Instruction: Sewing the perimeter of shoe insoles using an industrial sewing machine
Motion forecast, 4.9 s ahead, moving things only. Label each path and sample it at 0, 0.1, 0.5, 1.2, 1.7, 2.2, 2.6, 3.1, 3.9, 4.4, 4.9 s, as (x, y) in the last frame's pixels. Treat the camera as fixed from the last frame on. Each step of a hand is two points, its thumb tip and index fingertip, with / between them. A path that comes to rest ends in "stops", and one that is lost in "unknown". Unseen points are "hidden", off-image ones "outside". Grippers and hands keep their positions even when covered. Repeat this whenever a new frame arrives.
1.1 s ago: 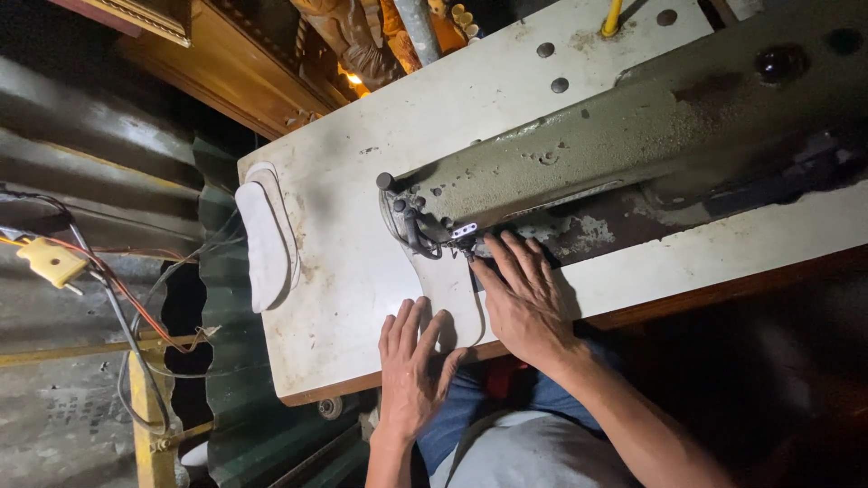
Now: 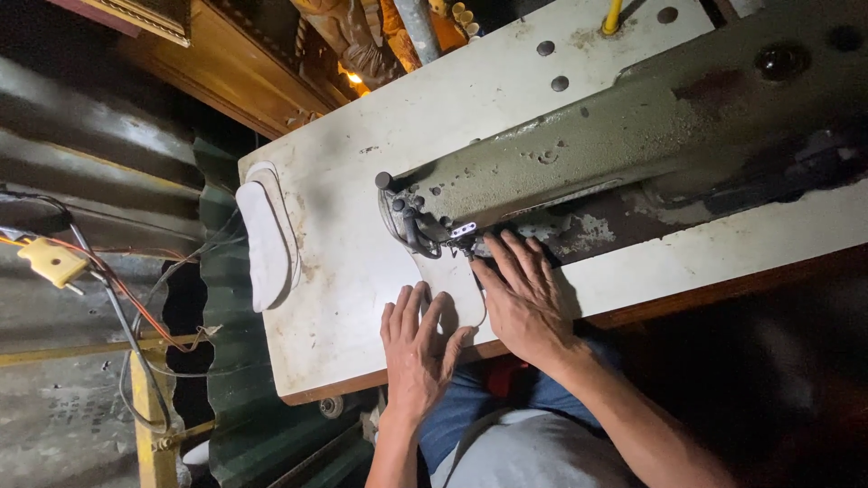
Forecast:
white shoe insole: (438, 259) (438, 258) (436, 252) (433, 238) (431, 229) (429, 222) (426, 220) (422, 215) (419, 208) (416, 201) (413, 194)
left hand: (468, 332)/(444, 297) (469, 330)/(444, 295) (469, 327)/(445, 291) (468, 316)/(442, 279) (467, 309)/(440, 275) (461, 298)/(437, 265) (446, 290)/(431, 259) (438, 277)/(425, 245) (434, 262)/(418, 226) (432, 254)/(418, 224) (427, 250)/(416, 222)

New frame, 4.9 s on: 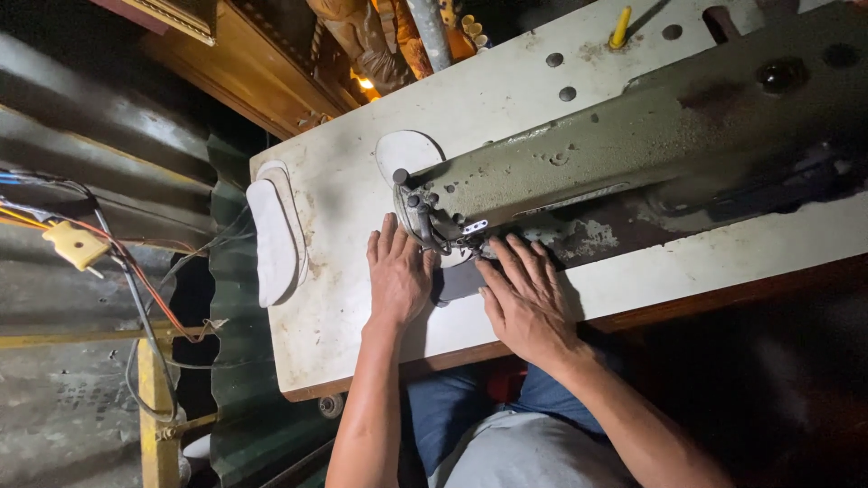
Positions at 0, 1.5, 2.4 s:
white shoe insole: (423, 197) (415, 188) (369, 194)
left hand: (434, 252)/(424, 225) (422, 248)/(413, 209) (382, 228)/(366, 205)

